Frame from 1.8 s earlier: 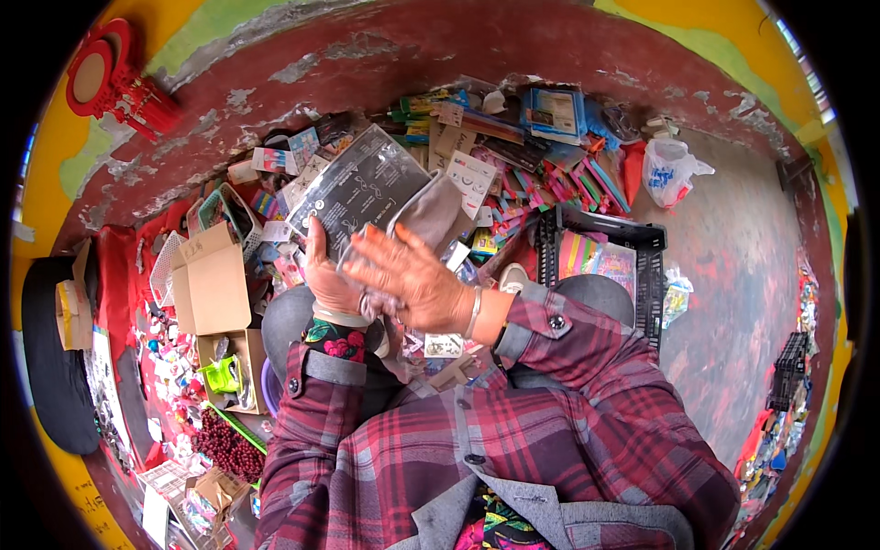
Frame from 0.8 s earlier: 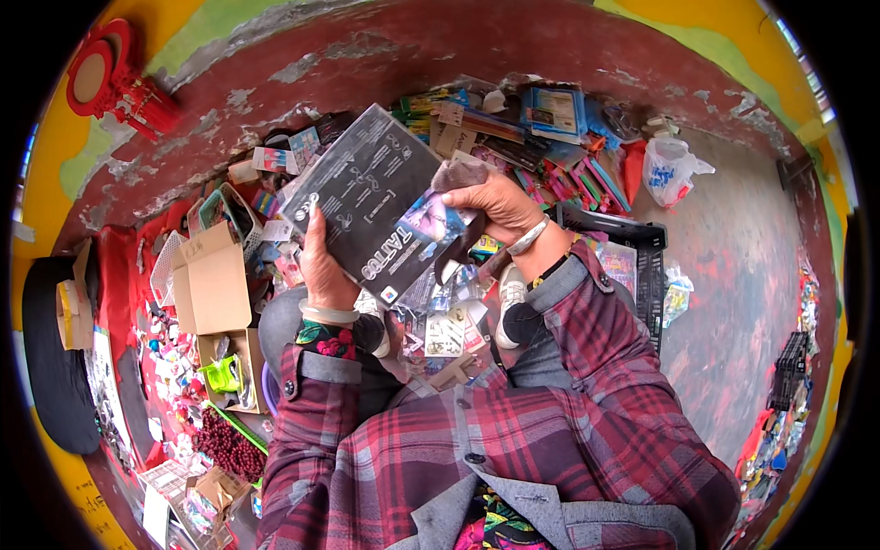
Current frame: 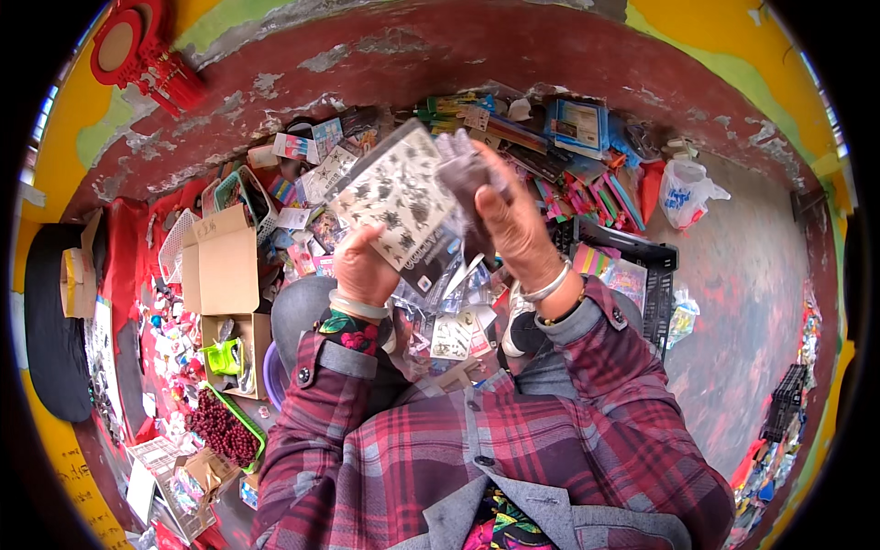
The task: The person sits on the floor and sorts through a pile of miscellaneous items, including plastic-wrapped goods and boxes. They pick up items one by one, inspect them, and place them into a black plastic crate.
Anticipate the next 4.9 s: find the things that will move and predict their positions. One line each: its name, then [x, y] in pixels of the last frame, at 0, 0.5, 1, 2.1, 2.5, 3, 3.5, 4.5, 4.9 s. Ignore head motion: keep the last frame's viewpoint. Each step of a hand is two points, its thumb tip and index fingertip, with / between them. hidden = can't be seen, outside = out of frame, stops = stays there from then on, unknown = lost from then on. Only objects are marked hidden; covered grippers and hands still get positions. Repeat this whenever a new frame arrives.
grey-mauve wiping cloth: [463, 179] [436, 194] [433, 191] [479, 205] [494, 180] [441, 218] [433, 236] [418, 269] [409, 271]
spider-design tattoo sticker pack: [403, 210] [437, 251] [440, 253] [424, 273] [448, 234] [394, 196] [433, 210] [660, 196] [629, 315]
left hand: [377, 226]/[388, 188] [423, 274]/[446, 224] [421, 263]/[438, 219] [432, 283]/[458, 246] [409, 262]/[426, 221] [349, 210]/[371, 200] [356, 212]/[383, 196] [364, 206]/[395, 224] [396, 223]/[409, 237]
right hand: [465, 200]/[452, 161] [441, 206]/[437, 164] [445, 198]/[437, 163] [423, 234]/[407, 207] [502, 160]/[493, 158] [410, 264]/[386, 242] [416, 228]/[408, 211] [667, 245]/[656, 245] [624, 334]/[621, 331]

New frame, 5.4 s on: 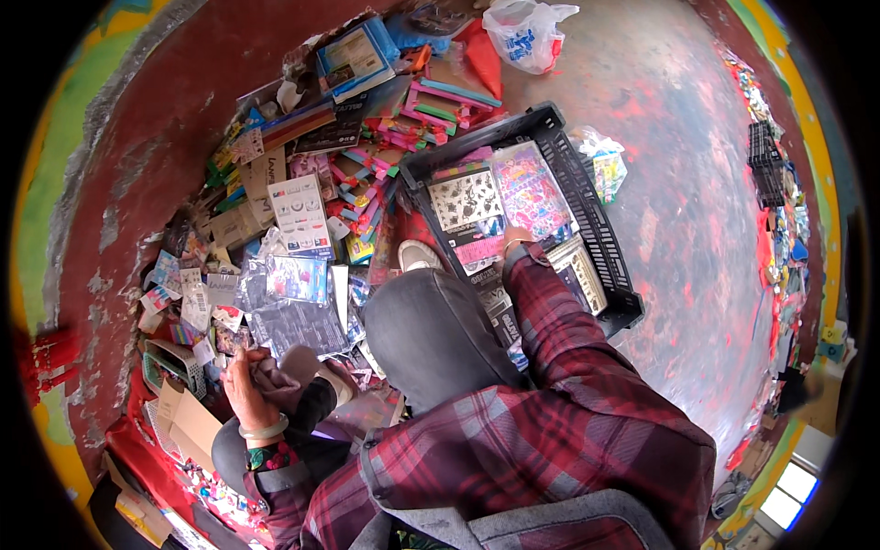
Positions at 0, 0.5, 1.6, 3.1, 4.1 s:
grey-mauve wiping cloth: [285, 381] [295, 363] [292, 371] [299, 398] [236, 359]
dragon-design tattoo sticker packs: [330, 131] [330, 131] [324, 133] [367, 161] [118, 366]
left hand: [237, 350]/[257, 351] [247, 347]/[266, 354] [263, 359]/[282, 365] [276, 361]/[281, 337] [202, 318]/[206, 306]
right hand: [504, 233]/[509, 232] [494, 190]/[496, 186] [365, 132]/[369, 139] [498, 146]/[488, 128] [251, 205]/[241, 198]

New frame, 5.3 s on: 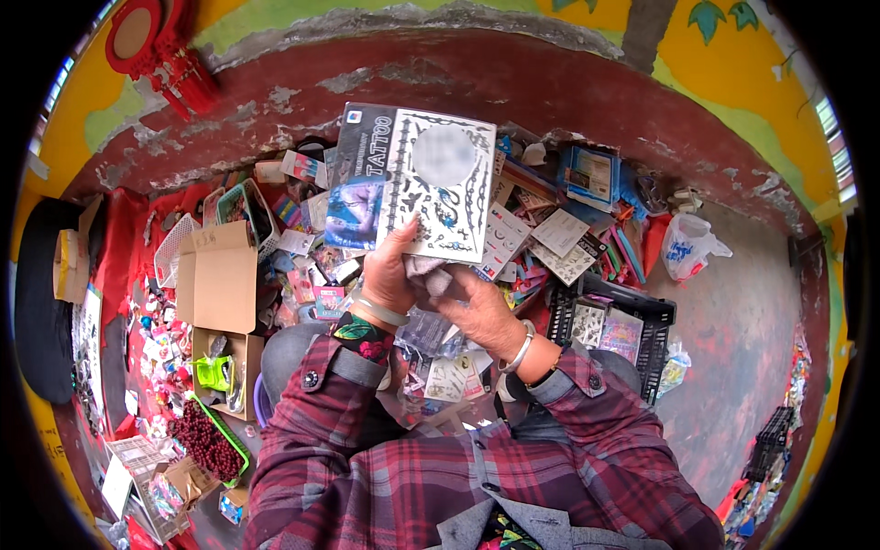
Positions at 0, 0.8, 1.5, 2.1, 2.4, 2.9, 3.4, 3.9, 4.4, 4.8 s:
grey-mauve wiping cloth: [430, 279] hidden hidden [467, 200] [493, 203] [467, 218] [499, 272] [497, 293] [502, 276] [427, 266]
dragon-design tattoo sticker packs: [413, 183] [444, 233] [464, 327] [456, 302] [460, 281] [454, 286] [458, 274] [442, 273] [455, 216] [424, 210]
left hand: [405, 219]/[430, 212] [432, 262]/[451, 235] [426, 241]/[480, 230] [434, 240]/[470, 226] [444, 250]/[480, 248] [426, 238]/[472, 236] [411, 230]/[450, 229] [394, 224]/[424, 231] [357, 207]/[368, 200] [389, 215]/[414, 212]
right hand: [433, 294]/[429, 277] [571, 208]/[554, 182] [457, 276]/[450, 229] [450, 265]/[453, 223] [494, 217]/[504, 192] [485, 218]/[492, 192] [518, 198]/[492, 204] [500, 207]/[488, 222] [490, 225]/[500, 229] [432, 290]/[435, 279]

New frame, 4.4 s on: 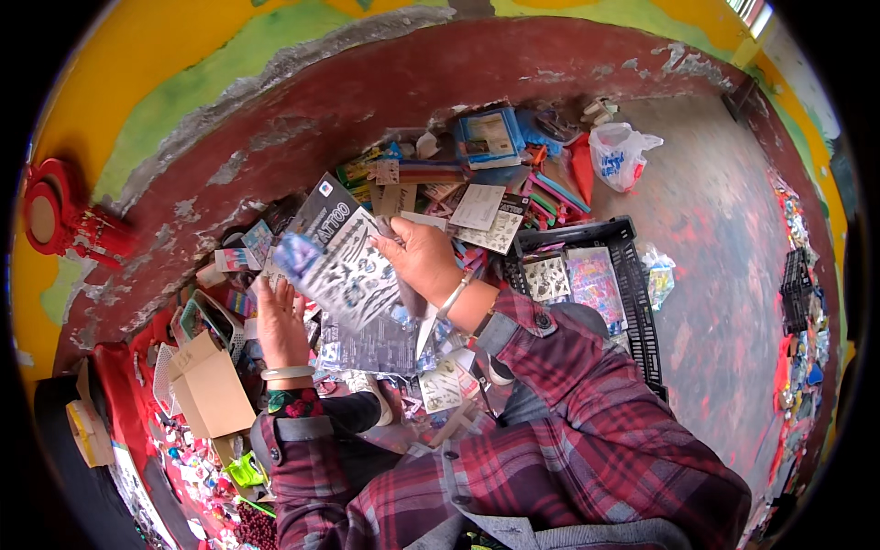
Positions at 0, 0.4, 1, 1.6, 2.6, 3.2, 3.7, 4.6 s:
grey-mauve wiping cloth: [410, 286] [341, 307] [318, 277] [355, 221] [350, 191] [324, 220] [415, 207] [336, 216]
dragon-design tattoo sticker packs: [341, 254] [323, 258] [357, 239] [351, 283] [319, 255] [319, 258] [308, 249] [306, 255]
left hand: [262, 286]/[277, 271] [293, 278]/[315, 264] [282, 284]/[316, 243] [307, 280]/[351, 256] [260, 280]/[294, 244] [265, 280]/[290, 244] [235, 289]/[261, 252] [249, 284]/[271, 250]
right hand: [374, 247]/[389, 244] [354, 327]/[354, 316] [338, 303]/[323, 269] [362, 246]/[357, 219] [367, 220]/[369, 211] [344, 247]/[343, 219] [435, 162]/[420, 167] [360, 250]/[349, 234]

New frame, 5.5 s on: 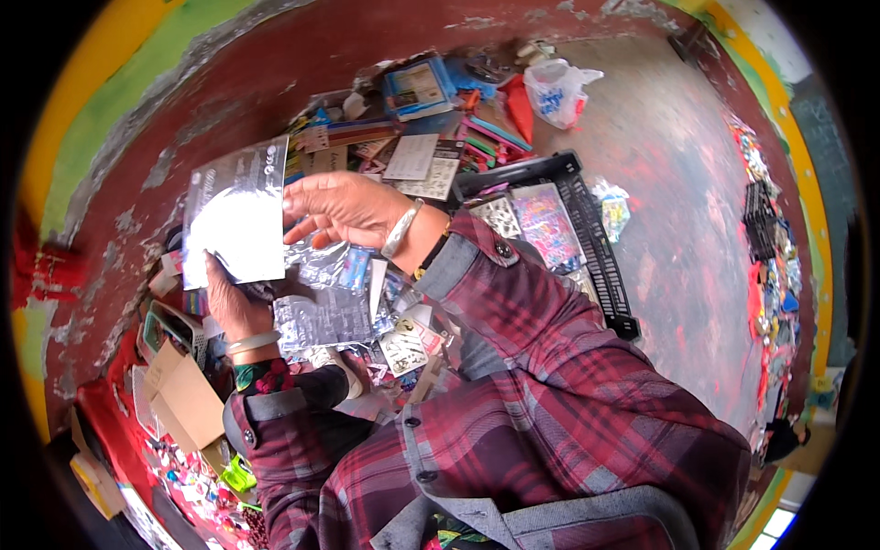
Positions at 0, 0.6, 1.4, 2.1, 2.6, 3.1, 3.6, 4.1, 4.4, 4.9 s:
grey-mauve wiping cloth: [259, 290] [307, 289] [300, 288] [260, 280] [312, 310] [291, 280] [262, 320] [292, 320] [293, 317] [300, 330]
dragon-design tattoo sticker packs: [236, 213] [565, 199] [488, 217] stops
pack of colored glitter strips with bunny header: hidden hidden hidden [355, 131] [330, 113] [262, 182] [268, 253] [290, 235] [286, 234] [305, 240]
left hand: [207, 255]/[228, 234] [260, 252]/[288, 260] [279, 257]/[301, 270] [301, 290]/[304, 269] [304, 293]/[307, 272] [260, 238]/[273, 221] [241, 267]/[253, 253] [287, 270]/[298, 258] [287, 269]/[295, 259] [304, 282]/[316, 268]
right hand: [289, 212]/[280, 210] [582, 233]/[581, 228] [509, 257]/[518, 261] [363, 156]/[359, 141] [358, 111]/[355, 107] [322, 190]/[316, 179] [331, 197]/[325, 194] [324, 220]/[319, 231] [324, 223]/[319, 232] [316, 226]/[316, 232]

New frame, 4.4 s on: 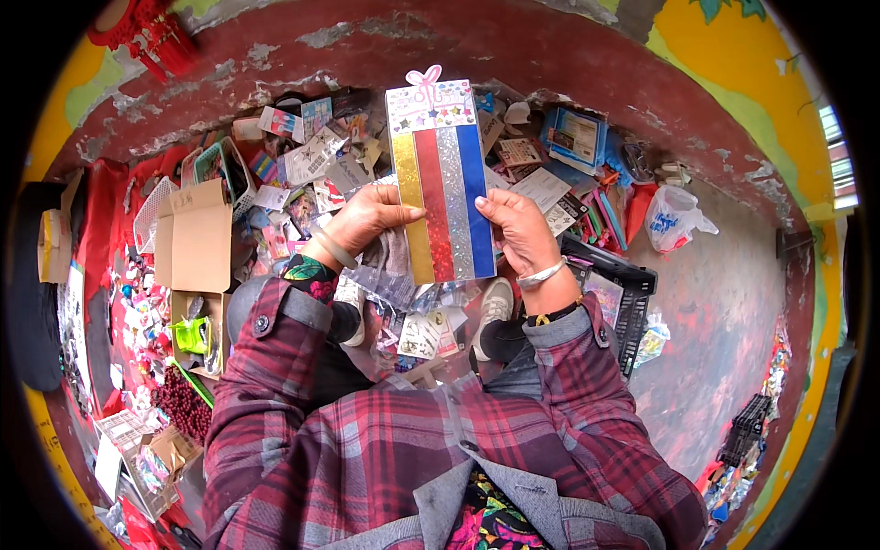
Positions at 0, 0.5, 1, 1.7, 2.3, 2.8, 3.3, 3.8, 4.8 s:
grey-mauve wiping cloth: [390, 252] [389, 267] [386, 243] [383, 243] [381, 241] [347, 212] [344, 204] [387, 218] [478, 199]
pack of colored glitter strips with bunny header: [440, 181] [453, 200] [443, 212] [439, 220] [434, 218] [399, 185] [403, 170] [370, 139] [362, 145]
left hand: [418, 210]/[428, 207] [426, 232]/[441, 227] [416, 191]/[425, 193] [405, 175]/[418, 189] [405, 186]/[416, 186] [341, 154]/[353, 156] [321, 142]/[342, 141] [353, 148]/[372, 143] [344, 163]/[361, 144]
right hand: [480, 200]/[470, 203] [475, 197]/[467, 200] [470, 208]/[459, 212] [464, 213]/[453, 218] [462, 211]/[449, 211] [458, 216]/[450, 204] [475, 205]/[467, 189] [475, 184]/[450, 178] [515, 206]/[488, 169]

